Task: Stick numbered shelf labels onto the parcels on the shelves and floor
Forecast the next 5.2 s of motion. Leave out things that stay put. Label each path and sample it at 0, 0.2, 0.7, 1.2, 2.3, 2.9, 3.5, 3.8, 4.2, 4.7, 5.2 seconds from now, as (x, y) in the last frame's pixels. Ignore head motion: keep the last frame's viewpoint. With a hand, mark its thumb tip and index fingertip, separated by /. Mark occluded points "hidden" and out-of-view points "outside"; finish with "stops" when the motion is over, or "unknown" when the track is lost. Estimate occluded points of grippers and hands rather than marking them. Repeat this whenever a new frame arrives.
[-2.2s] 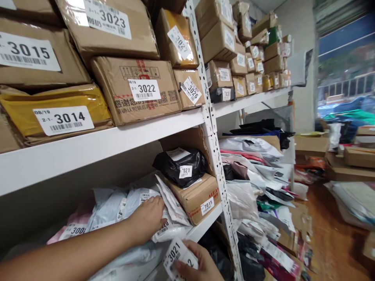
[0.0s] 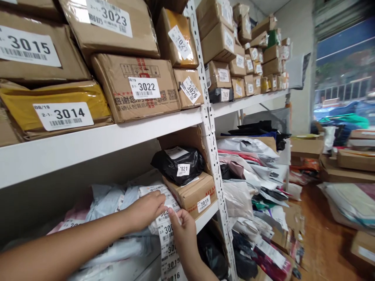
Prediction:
strip of numbered labels: (170, 246) (171, 256) (170, 262) (173, 261) outside outside outside outside (222, 278) (215, 276) outside
white plastic mailer with orange print: (159, 198) (162, 206) stops
left hand: (166, 206)/(162, 210) (164, 204)/(163, 208) (163, 208)/(162, 210) (158, 206)/(161, 209) outside (198, 268)/(207, 260) (207, 250)/(208, 252) (205, 247)/(205, 249) (205, 244)/(207, 252) (206, 248)/(206, 251) (207, 246)/(203, 247)
right hand: (171, 207)/(174, 222) (169, 214)/(171, 224) (169, 209)/(174, 223) (172, 215)/(182, 233) outside outside (213, 246)/(214, 260) (215, 250)/(219, 269) (224, 250)/(227, 270) (215, 247)/(218, 263) outside

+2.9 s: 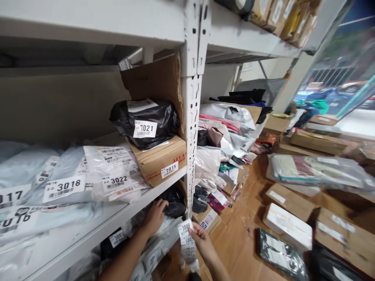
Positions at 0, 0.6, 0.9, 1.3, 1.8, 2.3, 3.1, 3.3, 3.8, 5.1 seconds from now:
strip of numbered labels: (187, 242) (171, 224) (175, 223) (178, 218) (173, 216) (181, 235) (193, 236) (188, 230) (181, 228) (182, 221)
left hand: (160, 212)/(169, 207) (170, 200)/(171, 201) (169, 197)/(169, 198) (169, 196)/(171, 201) (170, 198)/(170, 200) (171, 197)/(168, 197) (176, 197)/(182, 195) (172, 203)/(178, 205) (179, 198)/(175, 202) (176, 197)/(174, 196)
right hand: (188, 228)/(186, 229) (175, 198)/(175, 206) (176, 201)/(178, 211) (184, 201)/(183, 212) (177, 199)/(178, 208) (180, 220)/(186, 228) (192, 228)/(193, 229) (189, 222)/(189, 225) (181, 197)/(181, 206) (180, 198)/(183, 208)

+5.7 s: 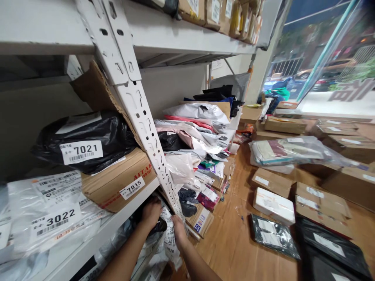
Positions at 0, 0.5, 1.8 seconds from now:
strip of numbered labels: (170, 238) (175, 241) outside
left hand: (161, 208)/(160, 206) (161, 209)/(160, 206) (206, 279)/outside
right hand: (171, 215)/(171, 221) (176, 225)/(176, 234) (207, 268)/(207, 266)

